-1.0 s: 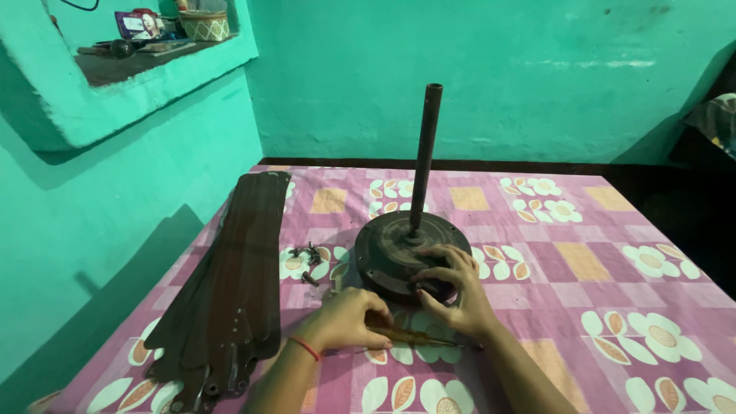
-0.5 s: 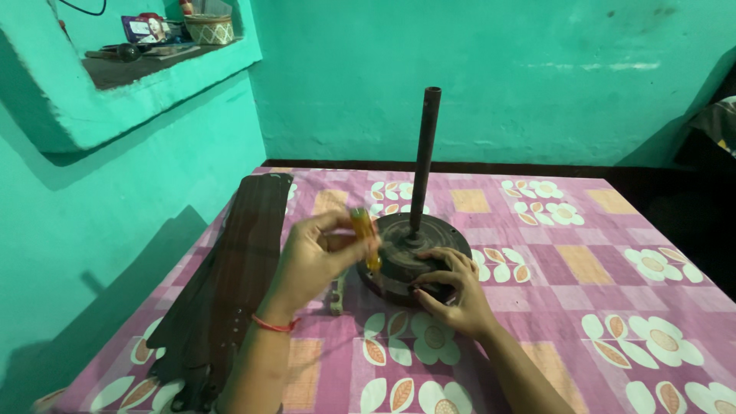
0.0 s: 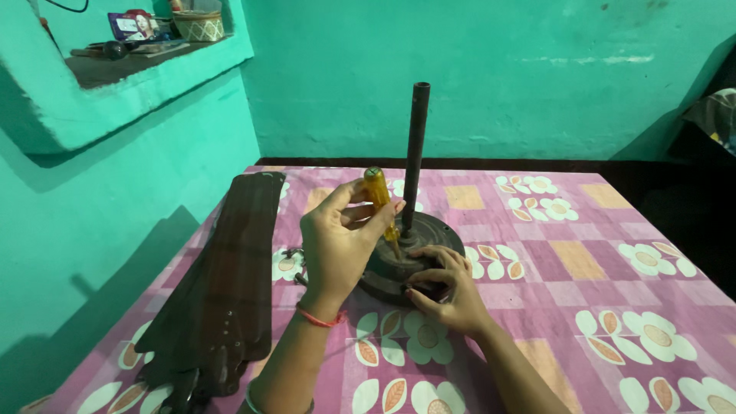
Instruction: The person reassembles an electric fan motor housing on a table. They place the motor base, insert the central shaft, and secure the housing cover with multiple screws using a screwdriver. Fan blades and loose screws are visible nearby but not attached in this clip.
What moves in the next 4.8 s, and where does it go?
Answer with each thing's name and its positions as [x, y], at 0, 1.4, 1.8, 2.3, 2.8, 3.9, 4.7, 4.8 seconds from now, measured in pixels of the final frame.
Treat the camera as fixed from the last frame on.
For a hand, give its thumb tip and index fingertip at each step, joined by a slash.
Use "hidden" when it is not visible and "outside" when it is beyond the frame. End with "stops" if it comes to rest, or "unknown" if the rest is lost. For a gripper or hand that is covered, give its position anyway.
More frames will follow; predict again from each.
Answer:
yellow-handled screwdriver: [386, 221] [416, 206] [416, 205] [414, 201] [418, 205] [417, 205] [413, 200] [413, 198]
left hand: [396, 203]/[381, 181] [426, 207]/[421, 152] [434, 199]/[436, 151] [430, 197]/[429, 148] [434, 197]/[430, 153] [434, 195]/[430, 147] [432, 197]/[425, 152] [429, 191]/[426, 145]

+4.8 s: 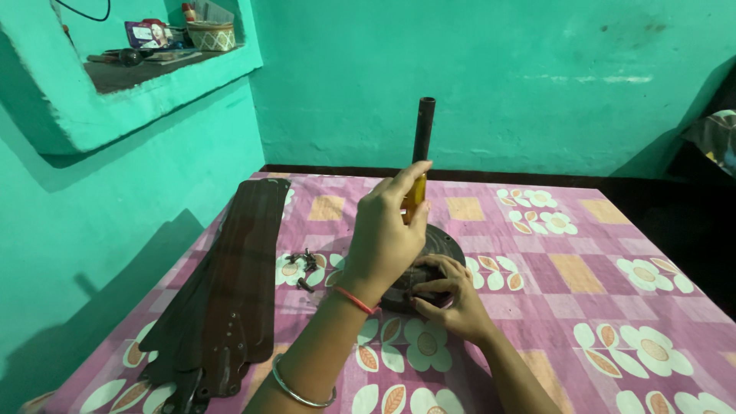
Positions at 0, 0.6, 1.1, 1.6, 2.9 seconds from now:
left hand: [431, 201]/[429, 157] [439, 204]/[442, 162] [437, 205]/[438, 166] [436, 201]/[438, 157] [440, 205]/[444, 159]

